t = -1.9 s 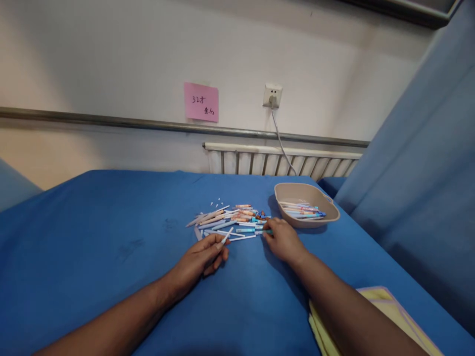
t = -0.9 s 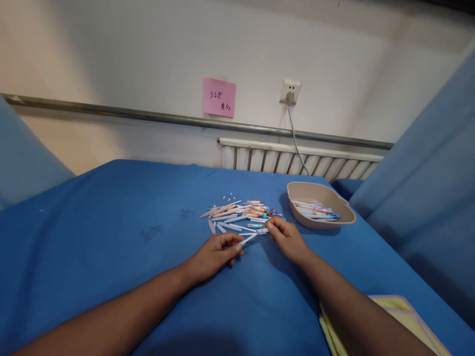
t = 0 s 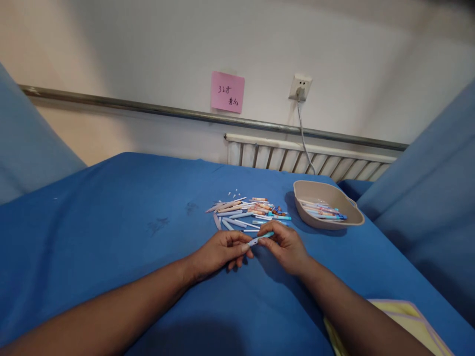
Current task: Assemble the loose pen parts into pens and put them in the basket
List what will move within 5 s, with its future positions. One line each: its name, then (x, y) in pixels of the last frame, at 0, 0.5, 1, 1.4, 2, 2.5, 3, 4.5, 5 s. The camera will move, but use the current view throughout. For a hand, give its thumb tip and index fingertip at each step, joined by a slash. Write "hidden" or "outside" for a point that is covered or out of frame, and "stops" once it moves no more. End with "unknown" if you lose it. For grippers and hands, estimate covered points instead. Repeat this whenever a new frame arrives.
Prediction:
light blue pen barrel: (247, 246) (239, 249) (238, 248) (240, 248) (241, 251) (240, 249) (240, 247) (221, 216) (229, 215)
turquoise pen upper barrel: (264, 237) (262, 243) (261, 245) (264, 246) (260, 249) (264, 247) (260, 238) (227, 200) (234, 205)
left hand: (252, 247)/(256, 247) (252, 252)/(256, 248) (252, 251)/(254, 246) (252, 252)/(254, 245) (251, 255)/(255, 246) (251, 253)/(256, 244) (250, 250)/(255, 243) (225, 210)/(227, 219) (231, 213)/(230, 224)
right hand: (261, 240)/(258, 238) (256, 246)/(255, 244) (256, 249)/(255, 249) (254, 251)/(255, 244) (255, 246)/(259, 256) (254, 247)/(255, 246) (253, 248)/(253, 240) (284, 222)/(283, 225) (288, 222)/(283, 216)

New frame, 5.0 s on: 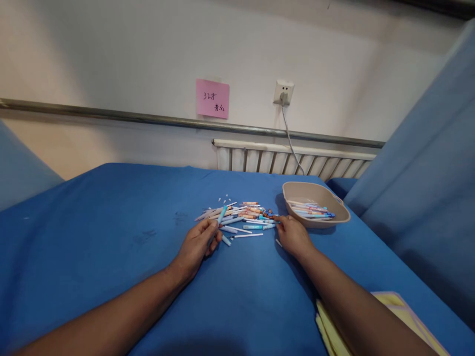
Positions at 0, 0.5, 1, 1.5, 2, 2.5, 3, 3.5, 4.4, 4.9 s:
light blue pen barrel: (218, 223) (226, 228) (231, 236) (233, 238) (236, 244) (235, 247) (234, 248) (236, 250) (238, 252) (237, 240)
turquoise pen upper barrel: (223, 213) (233, 220) (241, 228) (242, 231) (246, 236) (249, 240) (248, 242) (248, 243) (249, 245) (245, 232)
small brown pen topper: hidden hidden hidden (274, 239) (269, 231) (260, 234) (259, 235) (261, 245) (267, 239) (270, 236)
left hand: (220, 221)/(220, 232) (229, 228)/(226, 238) (235, 240)/(232, 241) (236, 242)/(233, 243) (238, 246)/(235, 248) (238, 249)/(238, 251) (239, 250)/(237, 251) (240, 252)/(238, 256) (241, 252)/(240, 260) (239, 242)/(237, 249)
right hand: (280, 225)/(275, 219) (276, 224)/(272, 217) (273, 224)/(274, 223) (276, 241)/(279, 239) (269, 232)/(268, 234) (261, 234)/(258, 238) (263, 237)/(255, 239) (257, 239)/(260, 241) (256, 237)/(263, 242) (276, 222)/(281, 229)

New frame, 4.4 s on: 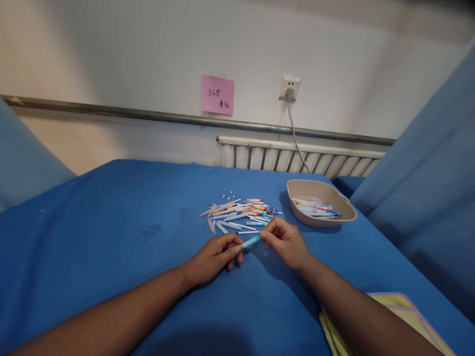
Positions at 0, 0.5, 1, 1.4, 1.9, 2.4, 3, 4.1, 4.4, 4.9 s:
light blue pen barrel: (242, 247) (240, 236) (241, 237) (241, 240) (242, 242) (242, 244) (243, 248) (243, 240) (297, 192) (313, 190)
turquoise pen upper barrel: (252, 241) (249, 228) (250, 228) (252, 233) (254, 234) (255, 236) (255, 240) (256, 220) (309, 185) (321, 189)
small brown pen topper: (271, 235) (274, 232) (269, 229) (266, 223) (266, 227) (266, 229) (265, 233) (265, 205) (323, 176) (333, 188)
left hand: (245, 247)/(244, 255) (243, 238)/(240, 245) (243, 239)/(240, 244) (244, 242)/(242, 247) (245, 244)/(243, 248) (246, 246)/(243, 250) (246, 248)/(245, 256) (257, 230)/(254, 235) (307, 193)/(298, 195) (314, 193)/(311, 194)
right hand: (260, 233)/(266, 239) (280, 218)/(284, 226) (268, 231)/(269, 230) (271, 220)/(267, 226) (269, 222)/(268, 229) (268, 226)/(266, 230) (264, 231)/(267, 235) (275, 214)/(262, 228) (260, 226)/(259, 237) (261, 228)/(257, 229)

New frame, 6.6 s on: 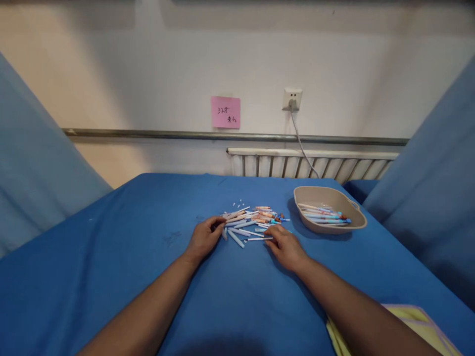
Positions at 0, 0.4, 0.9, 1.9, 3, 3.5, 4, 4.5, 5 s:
light blue pen barrel: (237, 239) (241, 242) (243, 236) (251, 246) (252, 267) (250, 270) (256, 258) (270, 233) (268, 228)
thin white pen refill: (258, 239) (259, 241) (264, 232) (270, 242) (263, 249) (261, 253) (260, 253) (280, 227) (278, 226)
left hand: (225, 225)/(227, 221) (240, 244)/(244, 240) (241, 238)/(243, 237) (252, 250)/(253, 250) (262, 257)/(263, 262) (262, 257)/(261, 262) (262, 256)/(259, 262) (249, 223)/(247, 225) (249, 224)/(248, 224)
right hand: (268, 241)/(263, 236) (270, 244)/(268, 245) (272, 236)/(269, 237) (269, 240)/(266, 243) (263, 241)/(267, 248) (262, 243)/(266, 250) (263, 243)/(265, 249) (285, 216)/(285, 228) (283, 217)/(284, 226)

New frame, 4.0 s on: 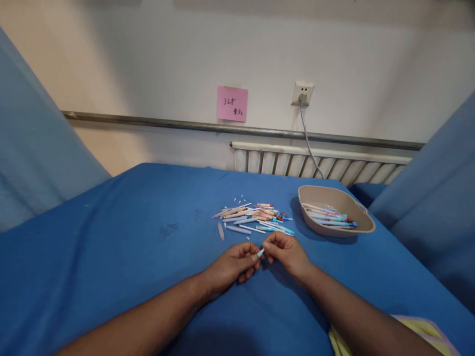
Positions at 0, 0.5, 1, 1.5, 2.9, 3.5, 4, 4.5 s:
light blue pen barrel: (256, 257) (272, 231) (270, 227) (265, 230) (261, 233) (253, 233) hidden hidden
thin white pen refill: (261, 252) (283, 226) (281, 225) (275, 228) (273, 231) (265, 236) stops
left hand: (263, 255)/(259, 261) (250, 220)/(247, 222) (250, 221)/(249, 221) (251, 237)/(249, 236) (254, 240)/(252, 239) (253, 237)/(250, 239) (250, 237)/(249, 231) (250, 240)/(256, 234)
right hand: (265, 241)/(267, 249) (289, 215)/(288, 228) (287, 216)/(287, 225) (282, 223)/(281, 230) (279, 225)/(280, 229) (271, 232)/(272, 237) (275, 230)/(275, 235) (275, 230)/(276, 234)

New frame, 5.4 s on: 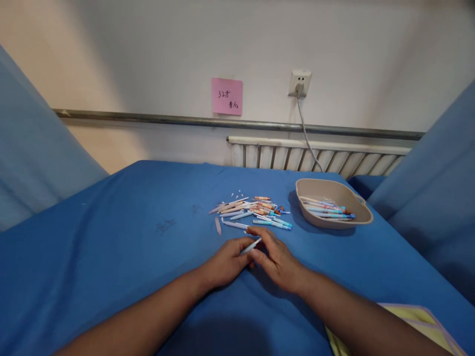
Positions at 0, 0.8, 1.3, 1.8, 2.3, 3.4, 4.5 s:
thin white pen refill: (256, 242) (249, 224) (247, 222) (253, 222) (256, 226) (254, 230) (249, 225)
pale blue pen barrel: (249, 248) (244, 231) (243, 229) hidden hidden hidden hidden
left hand: (261, 252)/(262, 258) (250, 227)/(251, 232) (246, 224)/(249, 228) (253, 227)/(254, 229) (257, 231)/(257, 233) (255, 232)/(257, 235) (248, 231)/(250, 234)
right hand: (253, 253)/(248, 229) (281, 220)/(277, 215) (279, 227)/(277, 220) (280, 226)/(281, 219) outside outside (260, 261)/(255, 258)

